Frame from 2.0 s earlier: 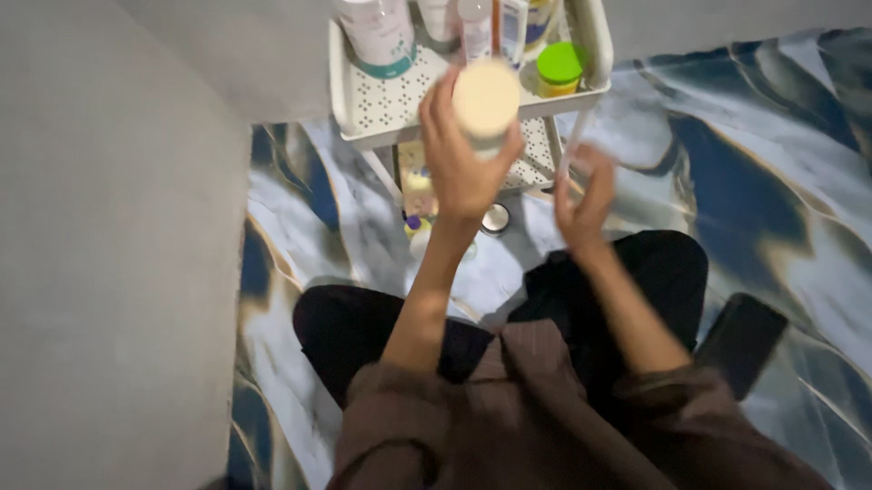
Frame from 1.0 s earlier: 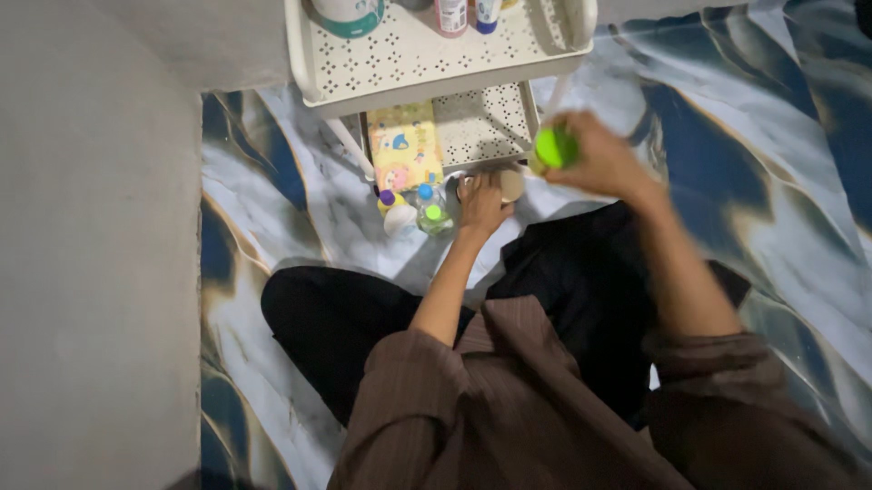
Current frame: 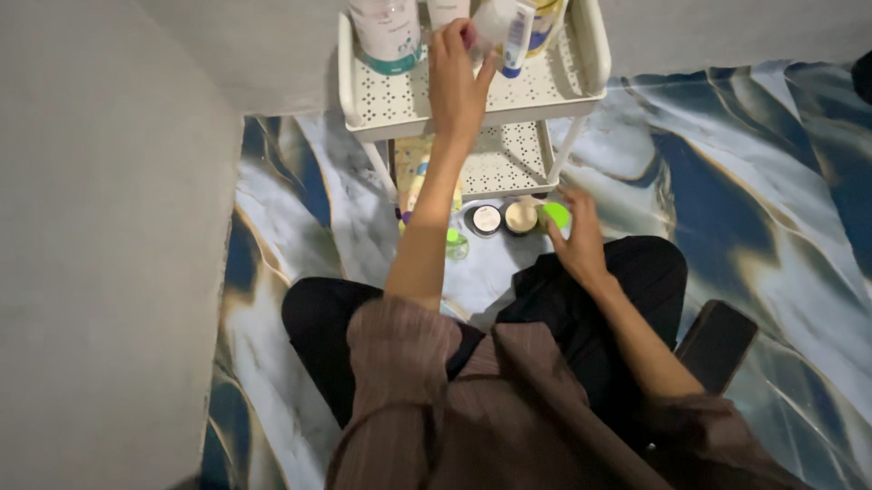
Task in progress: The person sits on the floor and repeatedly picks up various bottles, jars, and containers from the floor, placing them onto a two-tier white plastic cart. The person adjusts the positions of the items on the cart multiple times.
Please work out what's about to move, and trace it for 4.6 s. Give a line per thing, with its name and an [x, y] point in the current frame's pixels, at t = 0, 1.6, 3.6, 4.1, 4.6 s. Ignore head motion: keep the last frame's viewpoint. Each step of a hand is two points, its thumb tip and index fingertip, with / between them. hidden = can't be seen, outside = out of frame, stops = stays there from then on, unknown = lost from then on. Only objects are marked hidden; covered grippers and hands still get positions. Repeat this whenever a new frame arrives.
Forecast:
pink bottle with clear cap: [488, 27] [503, 234] stops
small white tube with blue cap: [516, 39] [546, 202] [521, 237] stops
large white and teal jar: [387, 34] [387, 34] [478, 271] [481, 269] [480, 262]
large white lotion tube: [447, 14] [447, 14] hidden [453, 12] [490, 88]
left hand: [497, 52]/[467, 23] [510, 274]/[484, 250] [498, 294]/[447, 249] [498, 289]/[456, 247] [491, 276]/[448, 244]
right hand: [544, 219]/[561, 184] [544, 213]/[570, 193] [595, 144]/[616, 116] [513, 23]/[522, 26] unknown

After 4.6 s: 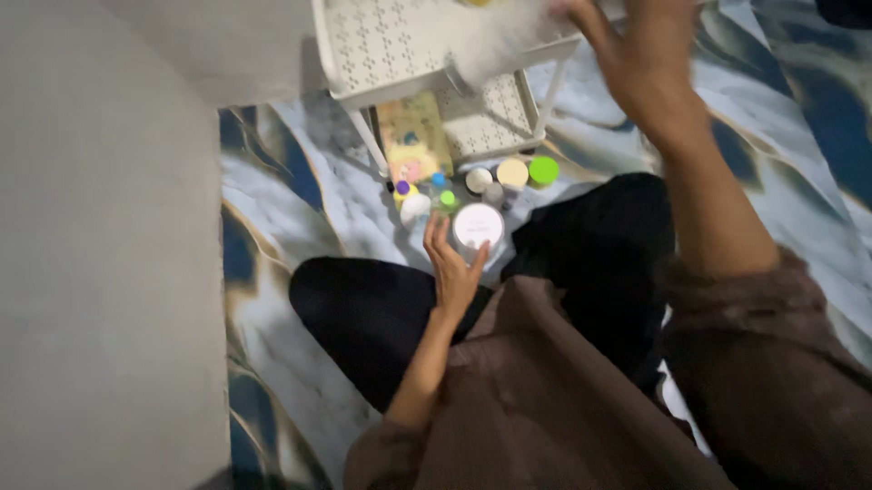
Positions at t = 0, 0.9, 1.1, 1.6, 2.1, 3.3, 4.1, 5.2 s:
large white and teal jar: [478, 230] [494, 235] [494, 235] [494, 235] [494, 235] [490, 228] [530, 167] outside
large white lotion tube: [471, 57] [555, 197] [554, 194] [557, 187] [557, 187] [557, 187] hidden hidden
yellow body scrub pouch: outside outside outside outside [714, 91] [619, 134] stops
left hand: [489, 245]/[445, 217] outside outside outside [655, 127]/[642, 56] [511, 244]/[456, 209] [543, 205]/[477, 139] [494, 225]/[457, 183]

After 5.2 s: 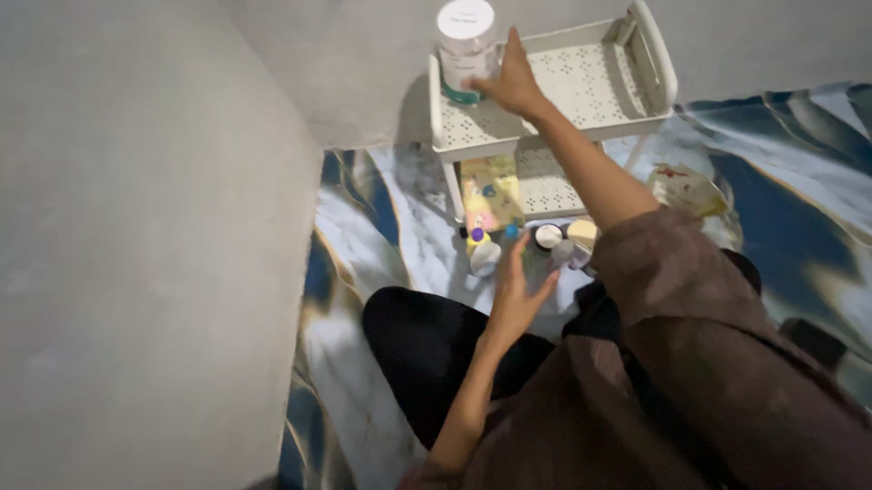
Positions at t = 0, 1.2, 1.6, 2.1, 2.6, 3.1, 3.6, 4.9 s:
large white lotion tube: hidden [614, 43] [536, 10] [519, 57] stops
yellow body scrub pouch: [685, 193] [685, 193] [685, 193] [685, 193] [676, 206] [773, 159] [663, 13] [584, 57]
left hand: [557, 274]/[525, 231] [590, 49]/[561, 8] [541, 78]/[521, 39] [575, 110]/[567, 71] [602, 137]/[589, 136] [616, 133]/[607, 99] [605, 53]/[585, 23] [529, 134]/[531, 110]
right hand: [471, 80]/[515, 19] [575, 100]/[598, 51] [522, 50]/[538, 26] [585, 55]/[616, 8] [680, 196]/[707, 169] [817, 130]/[804, 129] outside unknown

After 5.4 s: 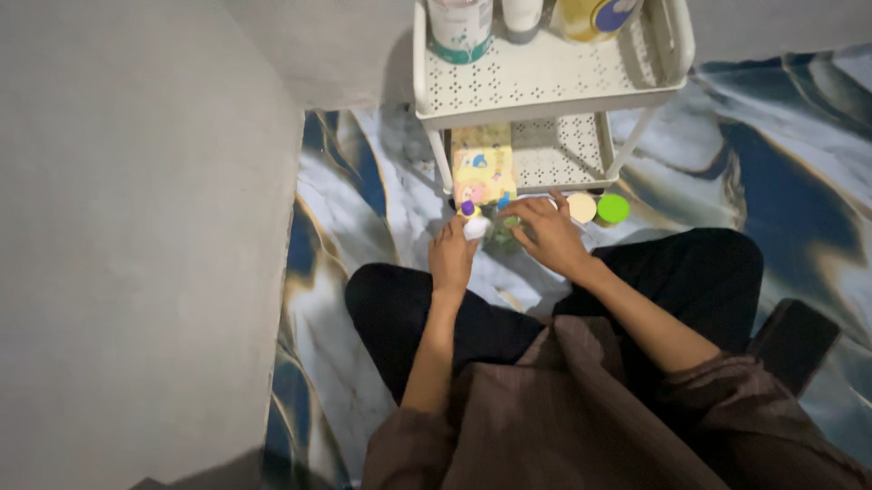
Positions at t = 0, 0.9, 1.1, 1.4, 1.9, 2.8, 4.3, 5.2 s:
white baby lotion bottle: [474, 227] [466, 20] [458, 35] [454, 33] outside stops
yellow bottle with purple cap: [467, 212] [467, 212] [467, 212] [469, 207] [461, 186] [462, 44] stops
clear bottle with blue cap: [504, 206] [504, 206] [504, 206] [504, 206] [504, 206] [504, 206] [542, 47] outside
green bottle with green cap: [507, 231] [507, 231] [507, 231] [507, 231] [507, 231] [507, 231] [507, 231] [503, 210]
left hand: [478, 242]/[466, 222] [464, 77]/[441, 23] [449, 120]/[436, 89] [467, 193]/[458, 176] [462, 194]/[454, 172] [453, 72]/[438, 25] [535, 140]/[481, 83] [501, 217]/[494, 198]
right hand: [512, 230]/[504, 216] [471, 56]/[483, 19] [463, 61]/[478, 26] [465, 56]/[490, 8] [490, 185]/[487, 144] [465, 78]/[484, 41] [542, 91]/[552, 56] [538, 55]/[551, 15]

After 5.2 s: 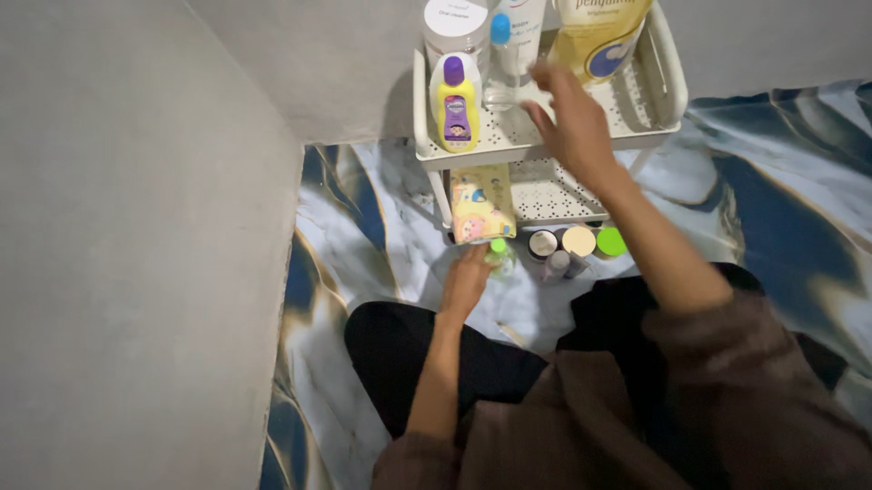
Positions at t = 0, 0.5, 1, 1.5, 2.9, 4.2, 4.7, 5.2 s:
pink bottle with clear cap: [556, 265] [556, 265] [556, 265] [561, 264] [543, 67] [545, 55] stops
small white tube with blue cap: [576, 264] [576, 264] [576, 264] [576, 264] [576, 264] [595, 62] [571, 59] [571, 57]
green bottle with green cap: [499, 256] [538, 159] [492, 98] [498, 87] stops
left hand: [496, 262]/[490, 244] [526, 179]/[510, 144] [527, 184]/[506, 148] [562, 280]/[553, 247] [564, 176]/[547, 129] [564, 200]/[533, 162] [550, 256]/[534, 220] [553, 264]/[547, 224]
right hand: [527, 115]/[538, 81] [538, 183]/[551, 150] [499, 124]/[511, 89] [539, 135]/[568, 100] [534, 102]/[552, 75] [581, 92]/[592, 68] [561, 85]/[575, 73] [608, 184]/[612, 175]

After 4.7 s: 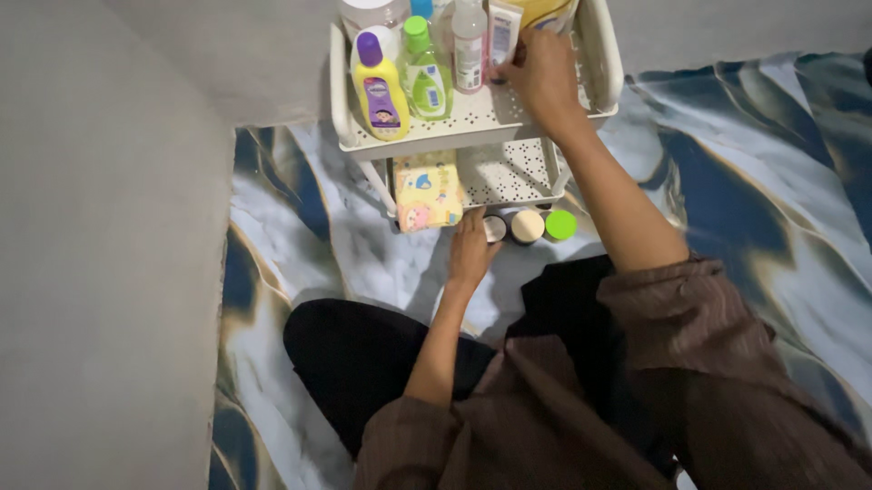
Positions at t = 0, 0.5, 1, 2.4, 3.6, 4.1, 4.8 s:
dark jar with cream lid: [527, 227] [527, 227] [517, 228] [542, 95] [560, 66] stops
yellow jar with green lid: [560, 225] [560, 225] [560, 225] [560, 225] [597, 148] [524, 90] [525, 96]
black jar with white lid label: [492, 229] [493, 236] [502, 91] [499, 99] [472, 91] [477, 97] [478, 101]
left hand: [500, 245]/[482, 209] [499, 256]/[491, 215] [494, 124]/[503, 53] [486, 104]/[499, 71] [512, 101]/[521, 56] [489, 136]/[468, 102] [395, 84]/[347, 48]
right hand: [495, 69]/[509, 55] [546, 175]/[549, 166] [508, 245]/[529, 208] [532, 120]/[561, 75] [576, 175]/[620, 120] [509, 110]/[531, 67] [504, 115]/[530, 79]

